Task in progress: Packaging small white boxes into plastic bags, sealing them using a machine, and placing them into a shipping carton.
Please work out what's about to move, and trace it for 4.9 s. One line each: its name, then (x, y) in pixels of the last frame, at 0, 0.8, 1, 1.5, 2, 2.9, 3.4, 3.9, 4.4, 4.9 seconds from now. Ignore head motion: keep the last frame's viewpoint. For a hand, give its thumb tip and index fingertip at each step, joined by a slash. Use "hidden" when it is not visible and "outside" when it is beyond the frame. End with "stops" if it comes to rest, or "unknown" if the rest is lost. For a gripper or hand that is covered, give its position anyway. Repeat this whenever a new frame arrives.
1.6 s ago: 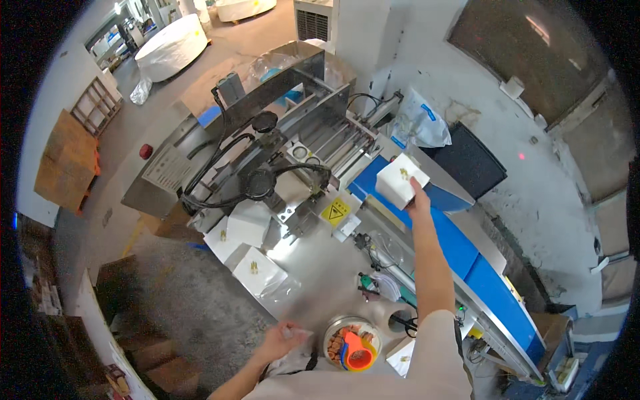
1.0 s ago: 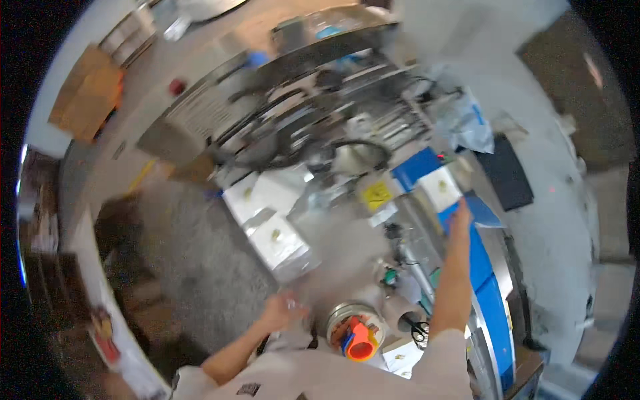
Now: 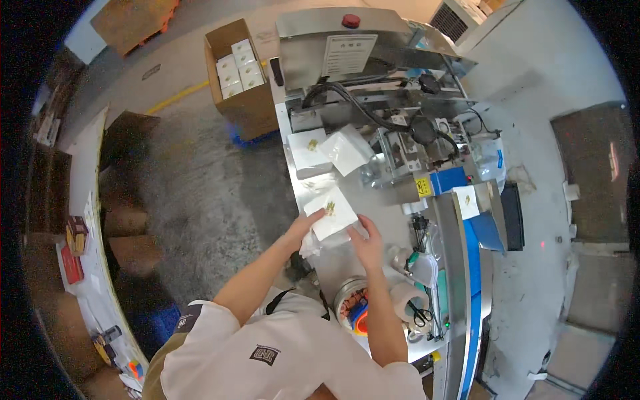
white napkin stack with gold logo: (330, 213) (376, 241) (381, 251) (378, 271) (377, 267) (388, 293) (410, 297) (429, 299) (423, 291) (423, 293)
clear plastic bag: (331, 220) (379, 249) (386, 259) (392, 281) (404, 285) (400, 310) (402, 320) (396, 282) (391, 265) (388, 255)
crumpled white tissue: (310, 245) (332, 262) (326, 263) (314, 276) hidden hidden hidden hidden (343, 242) hidden
left hand: (329, 210)/(333, 213) (358, 236)/(360, 232) (355, 248)/(348, 242) (371, 275)/(370, 249) (370, 264)/(369, 247) (378, 286)/(373, 275) (358, 272)/(353, 258) (370, 241)/(356, 237) (371, 227)/(368, 205) (367, 276)/(359, 244)
right hand: (354, 230)/(366, 217) (387, 268)/(405, 255) (399, 275)/(403, 256) (392, 284)/(402, 267) (423, 285)/(417, 277) (406, 301)/(402, 270) (422, 311)/(425, 280) (438, 315)/(436, 294) (437, 308)/(434, 286) (437, 311)/(436, 292)

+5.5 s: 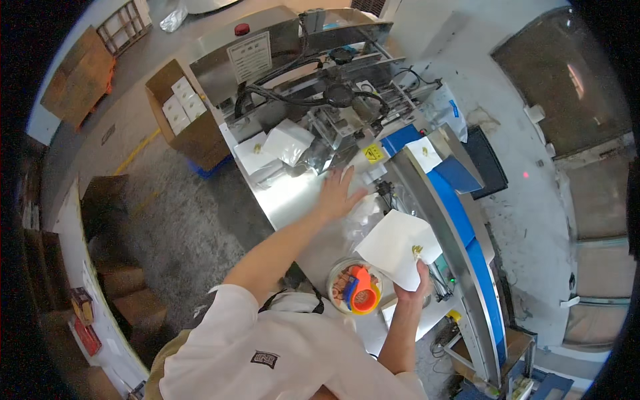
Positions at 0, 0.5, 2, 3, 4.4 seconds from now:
white napkin stack with gold logo: (399, 249) (344, 246) (328, 252) (392, 248) (451, 198)
left hand: (357, 187)/(350, 171) (320, 220)/(337, 229) (307, 223)/(329, 231) (383, 248)/(381, 221) (265, 215)/(259, 211)
right hand: (424, 264)/(415, 245) (365, 255)/(356, 246) (349, 242)/(355, 228) (412, 253)/(427, 230) (470, 209)/(471, 206)

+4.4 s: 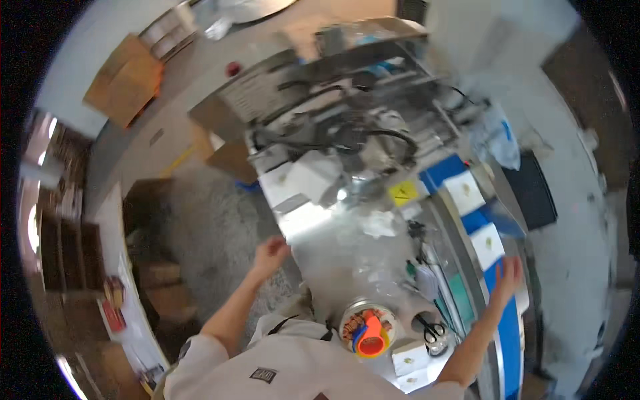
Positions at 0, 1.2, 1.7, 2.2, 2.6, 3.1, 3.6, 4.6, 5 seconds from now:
white napkin stack with gold logo: (313, 175) (333, 223) (328, 282) (343, 294) (344, 314) (409, 313) (349, 332) (536, 306) (510, 288)
clear plastic bag: (316, 176) (338, 227) (336, 286) (344, 292) (327, 301) (311, 323) hidden hidden hidden
left hand: (290, 248)/(287, 241) (314, 228)/(315, 220) (323, 276)/(330, 257) (328, 272)/(327, 271) (317, 280)/(303, 276) (326, 295)/(343, 290) (348, 304)/(364, 291) (352, 318)/(354, 298) (348, 323)/(347, 306)
right hand: (514, 262)/(518, 257) (385, 261)/(386, 255) (369, 289)/(378, 267) (372, 300)/(388, 276) (369, 316)/(372, 292) (395, 327)/(454, 317) (367, 351)/(349, 352) (530, 307)/(536, 301) (514, 288)/(510, 285)

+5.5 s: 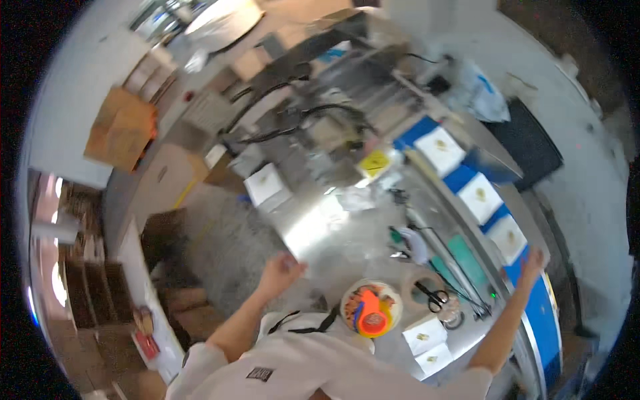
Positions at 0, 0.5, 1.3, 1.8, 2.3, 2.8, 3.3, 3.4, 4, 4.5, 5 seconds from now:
white napkin stack with gold logo: (266, 186) (267, 189) (304, 253) (319, 278) (316, 297) (318, 315) (404, 309) (425, 317) (549, 287) (520, 273) (517, 273)
clear plastic bag: (270, 192) (271, 195) (306, 249) (321, 278) (290, 292) (256, 318) (274, 264) (294, 263) (303, 284) (308, 294) (307, 297)
left hand: (303, 265)/(297, 264) (272, 192)/(267, 198) (281, 261)/(286, 250) (295, 260)/(301, 260) (277, 278)/(273, 276) (260, 301)/(252, 290) (264, 233)/(268, 224) (276, 236)/(282, 228) (298, 253)/(301, 249) (297, 264)/(300, 260) (303, 265)/(309, 261)
right hand: (536, 251)/(543, 249) (471, 310)/(477, 302) (313, 257)/(342, 234) (364, 270)/(364, 253) (346, 297)/(353, 272) (348, 310)/(346, 282) (419, 328)/(422, 305) (439, 337)/(445, 315) (557, 296)/(555, 289) (530, 274)/(525, 273) (527, 276)/(523, 275)

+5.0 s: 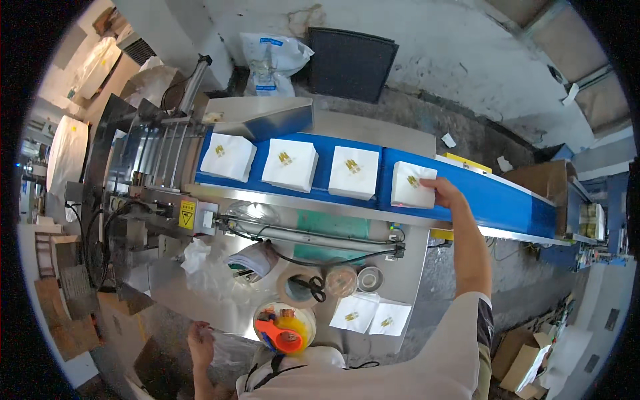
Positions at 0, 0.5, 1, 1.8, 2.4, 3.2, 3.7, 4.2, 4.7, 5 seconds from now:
clear plastic bag: (228, 355) (233, 334) (238, 313) (233, 328) (235, 342) (233, 327) (260, 361) (363, 368) (438, 357) (464, 348)
crumpled white tissue: (196, 256) (196, 256) (196, 256) (201, 298) (231, 330) outside hidden hidden hidden outside
left hand: (209, 333)/(210, 326) (214, 332)/(211, 325) (219, 289)/(201, 282) (225, 296)/(224, 294) (222, 332)/(224, 317) (235, 310)/(228, 301) (261, 362)/(255, 353) (355, 374)/(356, 368) (433, 361)/(437, 352) (466, 363)/(470, 353)
right hand: (425, 181)/(423, 182) (434, 174)/(435, 164) (240, 300)/(234, 275) (212, 313)/(211, 301) (229, 324)/(231, 322) outside unknown

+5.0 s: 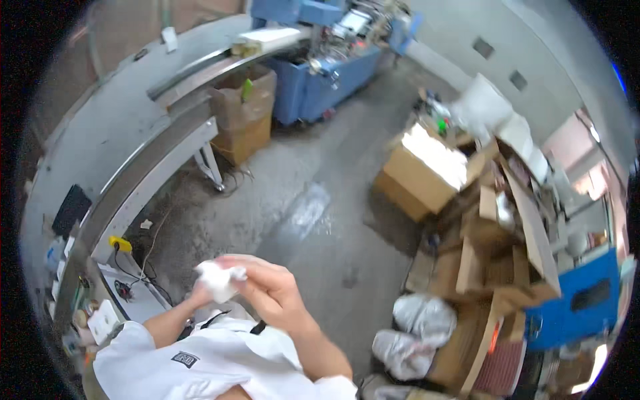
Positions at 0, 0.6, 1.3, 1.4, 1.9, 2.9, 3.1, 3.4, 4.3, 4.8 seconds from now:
clear plastic bag: (217, 282) (265, 215) (220, 200) (226, 189) (248, 139) (273, 275) (294, 322) (314, 384) outside hidden
crumpled white tissue: (220, 279) (296, 205) (298, 88) (285, 78) hidden hidden hidden hidden hidden hidden
left hand: (227, 291)/(222, 280) (264, 220)/(259, 216) (223, 195)/(215, 198) (228, 186)/(219, 189) (251, 136)/(246, 142) (266, 262)/(275, 271) (284, 315)/(295, 319) outside outside unknown
right hand: (246, 284)/(231, 271) (302, 206)/(302, 203) (300, 91)/(301, 90) (290, 78)/(290, 78) (251, 116)/(245, 116) (274, 254)/(264, 265) (290, 302)/(280, 316) (299, 381)/(301, 391) outside unknown

